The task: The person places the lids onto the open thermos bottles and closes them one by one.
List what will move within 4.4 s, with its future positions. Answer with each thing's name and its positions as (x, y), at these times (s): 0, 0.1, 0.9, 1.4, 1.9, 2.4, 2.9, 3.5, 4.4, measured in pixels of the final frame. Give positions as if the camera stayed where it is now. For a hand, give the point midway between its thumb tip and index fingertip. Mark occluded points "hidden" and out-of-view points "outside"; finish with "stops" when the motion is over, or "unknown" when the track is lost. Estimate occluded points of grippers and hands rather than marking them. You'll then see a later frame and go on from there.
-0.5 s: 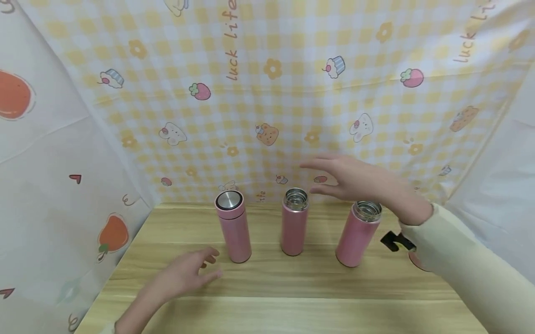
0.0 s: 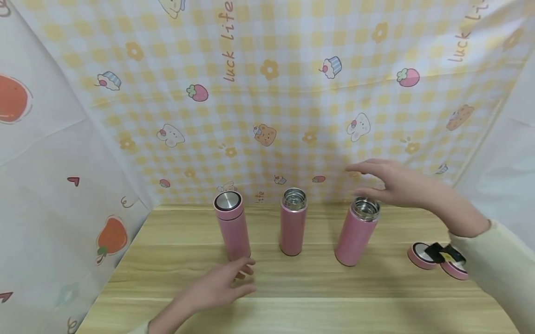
pink thermos lid with steel top: (422, 255) (422, 255) (422, 255) (423, 256) (418, 253) (418, 253) (413, 255) (402, 270) (374, 288)
left hand: (254, 277) (258, 269) (275, 232) (285, 220) (294, 214) stops
right hand: (349, 183) (363, 184) (417, 245) (414, 259) (413, 259) (414, 260) (409, 260) (398, 277) (368, 295)

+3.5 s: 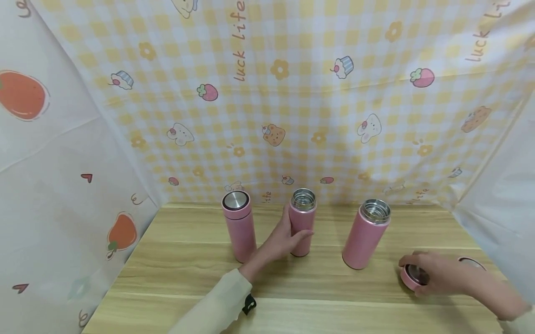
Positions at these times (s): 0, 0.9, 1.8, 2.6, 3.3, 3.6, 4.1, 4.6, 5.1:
pink thermos lid with steel top: (414, 276) (385, 294) (357, 268) (332, 224) (311, 196) (307, 192) (302, 195) stops
right hand: (407, 282) (377, 299) (344, 272) (320, 228) (300, 195) (299, 201) (296, 204) stops

